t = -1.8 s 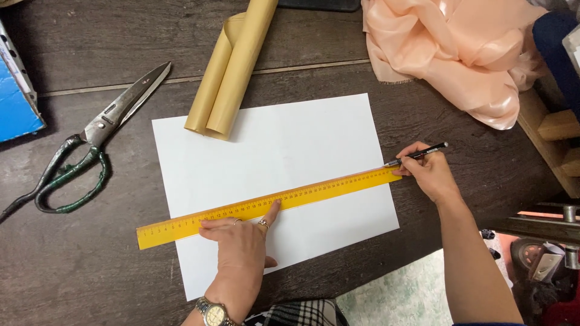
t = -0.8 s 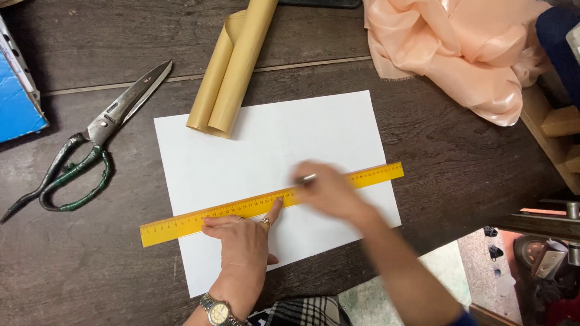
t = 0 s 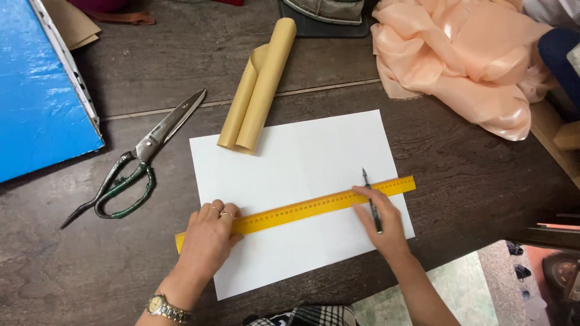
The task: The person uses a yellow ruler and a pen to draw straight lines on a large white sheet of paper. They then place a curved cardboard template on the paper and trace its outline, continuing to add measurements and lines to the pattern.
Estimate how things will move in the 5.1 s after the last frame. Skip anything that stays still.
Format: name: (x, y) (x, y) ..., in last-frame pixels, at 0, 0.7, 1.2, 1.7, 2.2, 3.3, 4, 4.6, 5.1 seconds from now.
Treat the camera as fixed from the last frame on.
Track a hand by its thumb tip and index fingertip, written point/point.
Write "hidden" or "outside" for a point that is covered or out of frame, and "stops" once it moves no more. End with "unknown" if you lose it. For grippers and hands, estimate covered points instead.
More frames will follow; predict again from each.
yellow ruler: (297, 212) (296, 244) (375, 178) (404, 155) stops
black pen: (372, 201) (337, 230) (405, 193) (421, 174) (421, 166) (375, 174) stops
curved tan cardboard template: (258, 89) (258, 89) (258, 89) (258, 89) (258, 89) (258, 89) (257, 88) (244, 85) (242, 104)
left hand: (239, 236)/(235, 216) (234, 253)/(222, 253) (222, 266)/(221, 241) (251, 274)/(238, 233) (251, 273)/(238, 232) (246, 267)/(233, 231) (243, 157)/(235, 124) (206, 147)/(203, 124) (223, 165)/(222, 150)
right hand: (355, 207)/(353, 189) (324, 245)/(319, 225) (385, 195)/(391, 178) (403, 165)/(416, 153) (405, 158)/(419, 145) (361, 178)/(364, 162) (361, 179)/(364, 164) (362, 179)/(363, 165) (364, 175)/(359, 160)

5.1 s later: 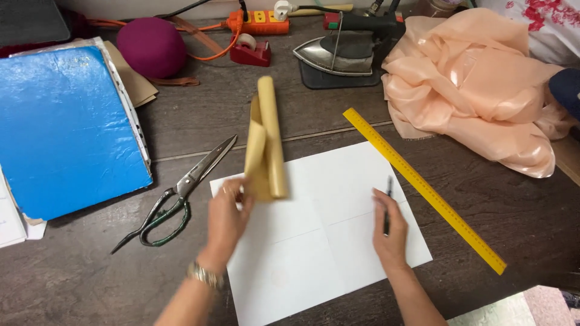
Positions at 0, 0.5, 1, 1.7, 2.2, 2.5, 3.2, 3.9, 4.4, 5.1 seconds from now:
black pen: (388, 206) (294, 225) (304, 230) (328, 227) (358, 219) (390, 223) (395, 226) (393, 227) (392, 228) (388, 230)
curved tan cardboard template: (266, 143) (279, 209) (281, 220) (290, 236) (305, 243) (304, 244) (304, 245) (301, 247) (300, 248) (298, 252)
left hand: (249, 195)/(248, 182) (269, 278)/(277, 253) (278, 273)/(259, 269) (256, 275)/(266, 252) (241, 274)/(252, 254) (230, 276)/(239, 253) (225, 283)/(220, 259) (221, 287)/(216, 262) stops
right hand: (377, 207)/(373, 192) (292, 241)/(280, 217) (299, 241)/(290, 222) (327, 245)/(312, 219) (368, 240)/(345, 210) (375, 228)/(379, 214) (380, 227)/(381, 220) (377, 231)/(380, 224) (377, 230)/(379, 224) (375, 230)/(372, 219)

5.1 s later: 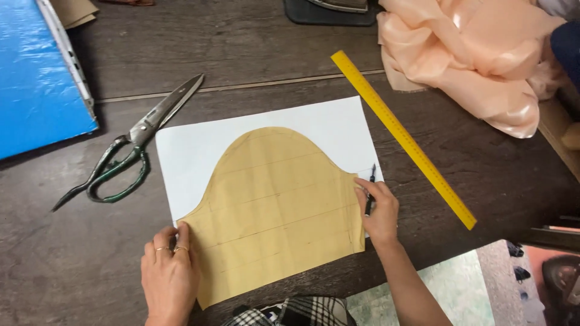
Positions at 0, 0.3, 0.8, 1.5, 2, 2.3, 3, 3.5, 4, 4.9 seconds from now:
curved tan cardboard template: (275, 212) (276, 211) (274, 211) (281, 209) (278, 209) (278, 209) (277, 208) (276, 209) (278, 210) (289, 203)
left hand: (188, 246)/(181, 224) (185, 253)/(181, 225) (183, 251)/(181, 225) (185, 253)/(184, 224) (189, 249)/(190, 225) (199, 250)/(192, 223) (269, 248)/(267, 202) (221, 227)/(264, 201) (251, 225)/(266, 200) (315, 224)/(310, 167)

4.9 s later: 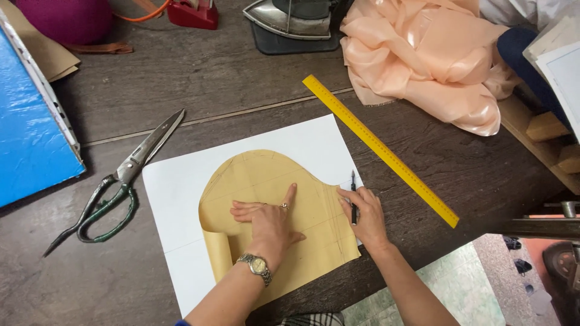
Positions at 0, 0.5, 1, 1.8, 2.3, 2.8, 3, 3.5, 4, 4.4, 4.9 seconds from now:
yellow ruler: (382, 151) (381, 151) (374, 155) (293, 131) (269, 165) (281, 199) (285, 202) (292, 218) (286, 227) (290, 230) (285, 233)
black pen: (353, 198) (403, 173) (394, 176) (308, 152) (307, 178) (309, 192) (311, 194) (314, 197) (313, 211) (313, 212) (355, 191)
curved tan cardboard template: (275, 222) (261, 223) (261, 223) (262, 226) (271, 224) (276, 225) (271, 228) (265, 228) stops
left hand: (303, 239)/(292, 185) (302, 237)/(292, 186) (299, 238)/(291, 184) (270, 212)/(255, 205) (300, 236)/(267, 203) (272, 239)/(247, 212) (242, 254)/(233, 228) (185, 281)/(157, 271) (186, 279)/(177, 253) (178, 280)/(184, 257) (184, 283)/(184, 260)
right hand: (342, 202)/(338, 193) (393, 179)/(398, 157) (387, 174)/(389, 168) (283, 152)/(299, 144) (284, 191)/(296, 175) (291, 212)/(297, 193) (294, 215)/(298, 196) (303, 225)/(302, 206) (302, 237)/(301, 221) (299, 226)/(300, 221) (338, 192)/(343, 185)

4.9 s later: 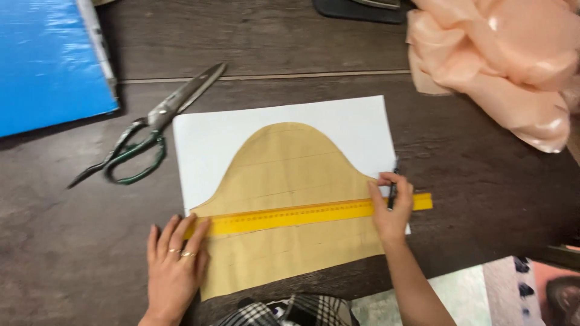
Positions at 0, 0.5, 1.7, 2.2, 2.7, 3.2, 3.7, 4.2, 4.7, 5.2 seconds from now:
yellow ruler: (310, 215) (309, 212) (309, 207) (309, 207) (309, 206) (310, 207) (309, 206) (327, 203) stops
black pen: (393, 186) (398, 179) (379, 196) (386, 196) (386, 197) (386, 196) (385, 196) (389, 196) stops
curved tan cardboard template: (290, 207) (292, 208) (291, 208) (291, 207) (290, 206) (292, 206) (290, 206) (301, 201) stops
left hand: (202, 243)/(204, 222) (200, 243)/(206, 220) (202, 242)/(208, 221) (203, 241)/(208, 219) (202, 240)/(208, 220) (201, 241)/(207, 219) (197, 241)/(206, 221) (212, 246)/(214, 218) stops
right hand: (373, 183)/(381, 177) (373, 177)/(384, 170) (349, 207)/(366, 189) (360, 205)/(372, 188) (362, 205)/(371, 189) (362, 204)/(372, 190) (361, 205)/(371, 190) (366, 205)/(374, 190) stops

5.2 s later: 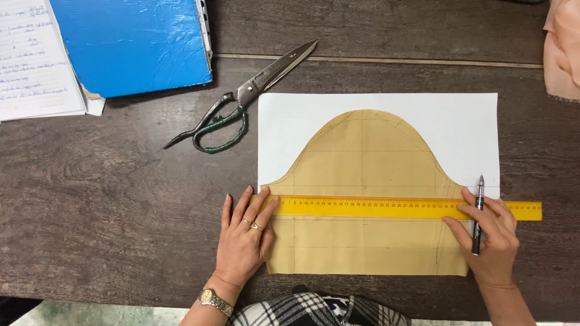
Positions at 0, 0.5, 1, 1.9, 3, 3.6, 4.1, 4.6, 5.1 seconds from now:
yellow ruler: (397, 208) (396, 207) (396, 208) (374, 207) (392, 208) (392, 208) (383, 208) (375, 207) (378, 208)
left hand: (269, 225)/(277, 197) (267, 226)/(278, 198) (268, 225)/(277, 197) (287, 217)/(277, 192) (278, 224)/(301, 195) (281, 223)/(301, 195) (277, 229)/(300, 199) (268, 211)/(296, 194) (279, 225)/(294, 197)

